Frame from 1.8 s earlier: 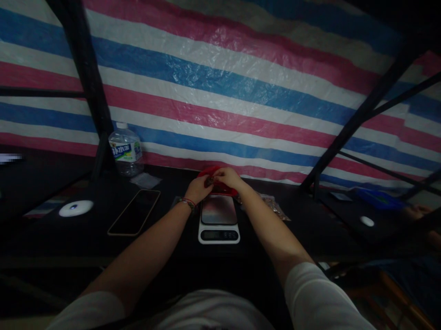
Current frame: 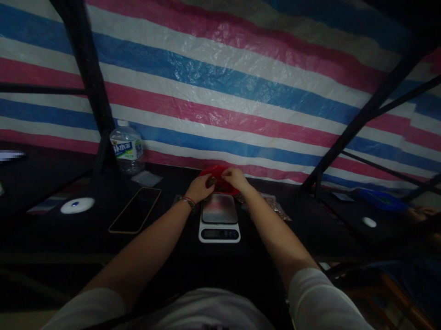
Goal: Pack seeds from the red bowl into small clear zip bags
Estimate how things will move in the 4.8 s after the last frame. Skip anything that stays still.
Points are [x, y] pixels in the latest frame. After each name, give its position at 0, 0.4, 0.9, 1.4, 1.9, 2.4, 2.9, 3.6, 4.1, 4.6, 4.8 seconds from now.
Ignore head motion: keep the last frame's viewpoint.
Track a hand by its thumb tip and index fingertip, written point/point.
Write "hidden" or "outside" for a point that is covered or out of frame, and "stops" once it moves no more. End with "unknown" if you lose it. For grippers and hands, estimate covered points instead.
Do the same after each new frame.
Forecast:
small clear measuring cup: [211, 182] [210, 182] [209, 181] [210, 182] [210, 182] [212, 183] [212, 184] [214, 185] [221, 200] [221, 205] [221, 205]
left hand: [214, 185]/[214, 176] [214, 185]/[215, 178] [212, 185]/[215, 173] [213, 186]/[216, 172] [213, 185]/[216, 172] [215, 188]/[218, 180] [217, 188]/[218, 182] [217, 191]/[219, 176] [218, 208]/[227, 186] [196, 216]/[203, 196] [196, 213]/[202, 197]
right hand: [224, 177]/[222, 178] [225, 179]/[220, 179] [227, 194]/[227, 192] [223, 194]/[226, 192] [227, 193]/[225, 191] [220, 178]/[217, 176] [215, 181]/[214, 180] [228, 182]/[225, 181] [240, 196]/[238, 196] [238, 202]/[234, 203] [222, 211]/[221, 211]

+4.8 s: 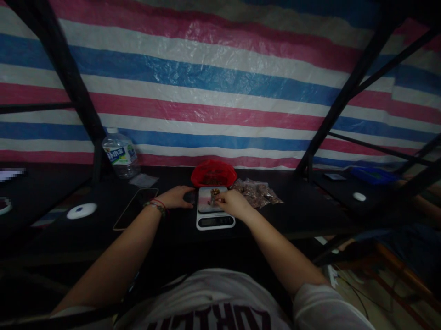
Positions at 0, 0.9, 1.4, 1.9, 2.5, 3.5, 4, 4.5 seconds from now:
small clear measuring cup: [215, 196] [215, 196] [215, 196] [215, 195] [216, 193] [211, 185] [215, 200] [215, 201]
small clear zip bag: [189, 196] [189, 190] [198, 191] [201, 193] [200, 192] [199, 189] [180, 182] hidden
left hand: [193, 206]/[198, 191] [195, 197]/[196, 182] [200, 196]/[200, 179] [206, 202]/[206, 181] [204, 200]/[200, 185] [203, 196]/[201, 184] [187, 185]/[183, 175] [198, 179]/[195, 181]
right hand: [216, 201]/[215, 202] [221, 173]/[219, 171] [208, 183]/[201, 184] [203, 195]/[196, 189] [214, 199]/[213, 189] [205, 192]/[198, 177] [215, 200]/[211, 185] [230, 178]/[227, 177]

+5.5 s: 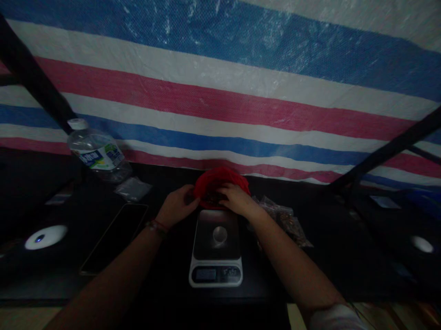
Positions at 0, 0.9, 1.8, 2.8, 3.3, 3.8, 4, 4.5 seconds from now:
small clear measuring cup: [219, 237] [219, 237] [215, 220] stops
left hand: [200, 199]/[198, 190] [202, 206]/[204, 196] [222, 224]/[220, 213] [222, 223]/[220, 206] unknown
right hand: [221, 201]/[215, 192] [220, 198]/[214, 199] [222, 203]/[215, 205] [224, 200]/[219, 203] [227, 200]/[221, 200] [225, 206]/[221, 197] [223, 207]/[219, 200] [222, 205]/[220, 202]

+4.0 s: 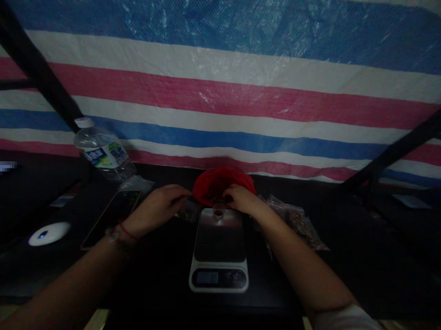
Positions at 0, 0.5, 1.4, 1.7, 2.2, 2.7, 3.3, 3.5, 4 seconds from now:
left hand: [185, 198]/[191, 195] [220, 205]/[229, 209] unknown
right hand: [227, 206]/[223, 199] [226, 205]/[224, 201] [228, 202]/[225, 203] [228, 198]/[223, 197] [217, 211]/[211, 208] [234, 195]/[230, 195] [227, 207]/[225, 201] stops

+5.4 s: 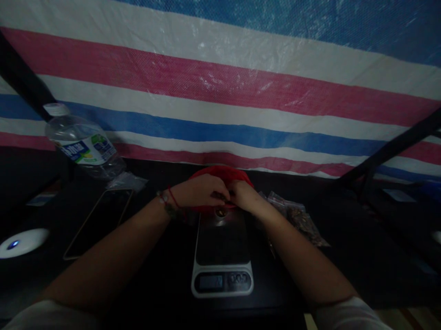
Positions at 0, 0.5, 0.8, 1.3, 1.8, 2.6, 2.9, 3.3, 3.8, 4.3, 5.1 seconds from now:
left hand: [226, 201]/[229, 203] [209, 185]/[210, 187] [224, 199]/[228, 200] [224, 212]/[228, 218] [224, 208]/[225, 210] unknown
right hand: [226, 197]/[222, 198] [233, 193]/[228, 193] [232, 193]/[226, 192] [234, 192]/[228, 193] [229, 199]/[224, 200] [234, 188]/[226, 191] [233, 195]/[227, 194] [224, 204]/[221, 204] [230, 190]/[226, 190] [226, 193]/[221, 190] [220, 181]/[214, 183]

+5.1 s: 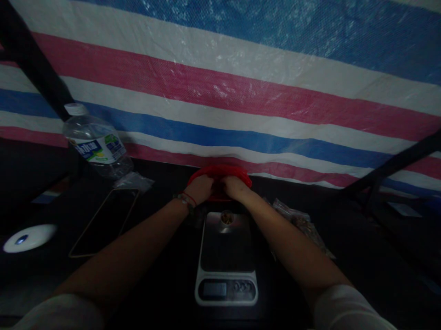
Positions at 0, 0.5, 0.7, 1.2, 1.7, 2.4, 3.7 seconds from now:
small clear measuring cup: [227, 221] [227, 221] [227, 221] [227, 221] [227, 221] [227, 217] [215, 186]
left hand: [214, 188]/[213, 188] [212, 188]/[212, 190] [215, 187]/[215, 190] [215, 189]/[218, 190] [213, 187]/[215, 187] [238, 220]/[240, 206] [217, 192]/[219, 182]
right hand: [224, 186]/[218, 187] [224, 188]/[217, 190] [226, 186]/[218, 188] [225, 193]/[221, 193] [220, 197]/[214, 191] [217, 195]/[215, 198] [226, 184]/[221, 182]

